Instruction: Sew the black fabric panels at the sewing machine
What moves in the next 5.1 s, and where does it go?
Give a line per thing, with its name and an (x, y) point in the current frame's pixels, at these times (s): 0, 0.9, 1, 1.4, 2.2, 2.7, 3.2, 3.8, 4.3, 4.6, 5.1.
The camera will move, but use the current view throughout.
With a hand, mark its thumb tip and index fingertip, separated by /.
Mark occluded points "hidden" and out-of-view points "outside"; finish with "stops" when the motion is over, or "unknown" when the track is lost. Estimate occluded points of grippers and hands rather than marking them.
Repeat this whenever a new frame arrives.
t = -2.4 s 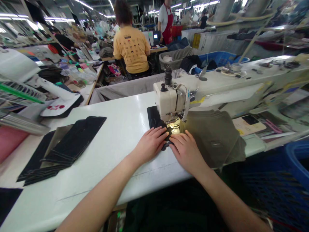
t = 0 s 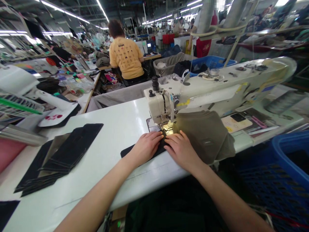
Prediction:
folded black fabric panel: (144, 150) (144, 146) (143, 147) (143, 142) (140, 133) (139, 133) (149, 151) (142, 146) (142, 143) stops
left hand: (159, 143)/(164, 138) (160, 148)/(167, 143) (162, 154)/(168, 148) (162, 149)/(166, 143) (157, 137)/(161, 131) (153, 135)/(158, 129) (136, 152)/(132, 153) (161, 144)/(165, 136) (160, 143)/(166, 135) (160, 142)/(165, 135) (162, 153)/(167, 146)
right hand: (165, 146)/(164, 142) (167, 147)/(164, 143) (169, 149)/(165, 145) (167, 144)/(164, 140) (166, 140)/(164, 135) (165, 147)/(162, 143) (166, 154)/(161, 148) (165, 148)/(163, 142) (165, 146)/(163, 142) (166, 146)/(163, 141) (168, 150)/(164, 145)

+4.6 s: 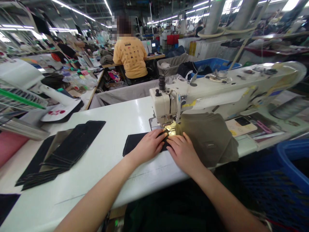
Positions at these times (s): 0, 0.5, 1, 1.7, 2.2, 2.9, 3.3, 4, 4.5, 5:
folded black fabric panel: (145, 142) (146, 142) (144, 134) (136, 129) (165, 156) (167, 161) (167, 160) (165, 155) (161, 144) (161, 142)
left hand: (163, 142)/(168, 135) (164, 154)/(170, 147) (162, 144)/(166, 139) (161, 134)/(166, 129) (163, 139)/(166, 135) (165, 141)/(165, 135) (164, 142)/(165, 135) (171, 167)/(173, 154) (166, 153)/(168, 143) (165, 151)/(167, 141)
right hand: (168, 146)/(165, 141) (171, 150)/(167, 145) (167, 143)/(165, 139) (163, 144)/(164, 140) (168, 139)/(166, 135) (170, 144)/(165, 141) (169, 144)/(165, 140) (173, 152)/(168, 149) (169, 142)/(165, 139) (175, 142)/(170, 139)

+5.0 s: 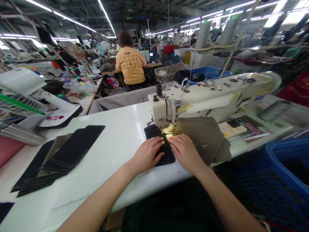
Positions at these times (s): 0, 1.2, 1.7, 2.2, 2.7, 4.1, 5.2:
folded black fabric panel: (159, 144) hidden (84, 143) stops
black fabric panel with olive backing: (201, 140) (202, 143) (200, 142) (170, 166) (149, 157) (151, 157) (149, 157)
right hand: (173, 144)/(167, 142) (200, 164)/(197, 161) (201, 157)/(194, 154) (206, 172)/(183, 162) (172, 150)/(168, 143) (172, 152)/(169, 151) (169, 149)/(167, 149)

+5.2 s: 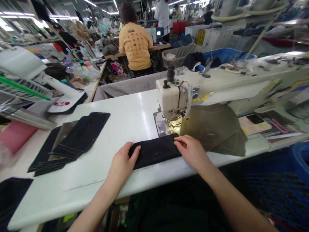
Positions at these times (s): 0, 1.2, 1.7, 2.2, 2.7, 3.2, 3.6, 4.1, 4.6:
black fabric panel with olive backing: (155, 151) (160, 151) (160, 130) (161, 126) (162, 125) (161, 124) (160, 124) (158, 118) (152, 114)
left hand: (139, 147)/(138, 149) (140, 156)/(148, 149) (165, 147)/(168, 138) (164, 142)/(170, 134) (163, 139)/(170, 132) (162, 138)/(170, 131) (167, 146)/(174, 139) (166, 137)/(171, 131) (163, 128)/(167, 123)
right hand: (177, 142)/(174, 142) (177, 147)/(172, 144) (173, 150)/(169, 146) (175, 144)/(171, 141) (174, 143)/(171, 140) (175, 141)/(171, 138) (175, 143)/(171, 139) (173, 137)/(170, 133) (175, 138)/(170, 134)

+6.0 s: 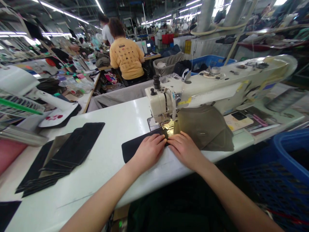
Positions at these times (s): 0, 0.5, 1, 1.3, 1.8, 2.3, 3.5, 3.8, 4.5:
black fabric panel with olive backing: (144, 146) (143, 140) (141, 133) (141, 132) (138, 140) (155, 152) (144, 146) (144, 146) (144, 142)
left hand: (164, 147)/(167, 141) (164, 146)/(167, 140) (160, 136)/(163, 131) (160, 136)/(163, 130) (159, 145)/(159, 135) (143, 142)/(142, 140) (159, 146)/(166, 135) (159, 145)/(166, 134) (159, 142)/(165, 133)
right hand: (169, 145)/(166, 142) (169, 141)/(166, 138) (168, 137)/(165, 134) (168, 138)/(165, 135) (168, 145)/(164, 142) (171, 143)/(167, 140) (167, 149)/(164, 144) stops

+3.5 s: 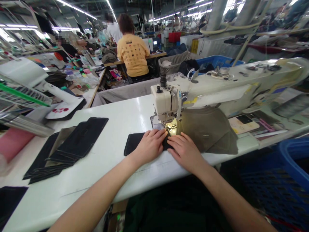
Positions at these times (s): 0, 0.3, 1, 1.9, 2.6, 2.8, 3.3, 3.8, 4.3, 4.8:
black fabric panel with olive backing: (146, 143) (146, 143) (146, 140) (147, 138) (145, 128) (144, 126) (143, 128) (151, 151) (169, 157) (169, 157)
left hand: (161, 144)/(168, 134) (161, 143)/(168, 133) (161, 140)/(168, 131) (164, 151)/(170, 143) (160, 136)/(166, 130) (159, 133)/(164, 127) (159, 132)/(162, 125) (156, 134)/(163, 130) (165, 139)/(167, 133) (166, 138)/(167, 133)
right hand: (169, 148)/(166, 143) (171, 147)/(169, 142) (169, 146)/(167, 141) (171, 148)/(168, 142) (168, 138)/(166, 135) (168, 139)/(166, 135) (169, 139)/(166, 135) (169, 138)/(166, 135) (170, 142)/(166, 138) (170, 141)/(166, 138)

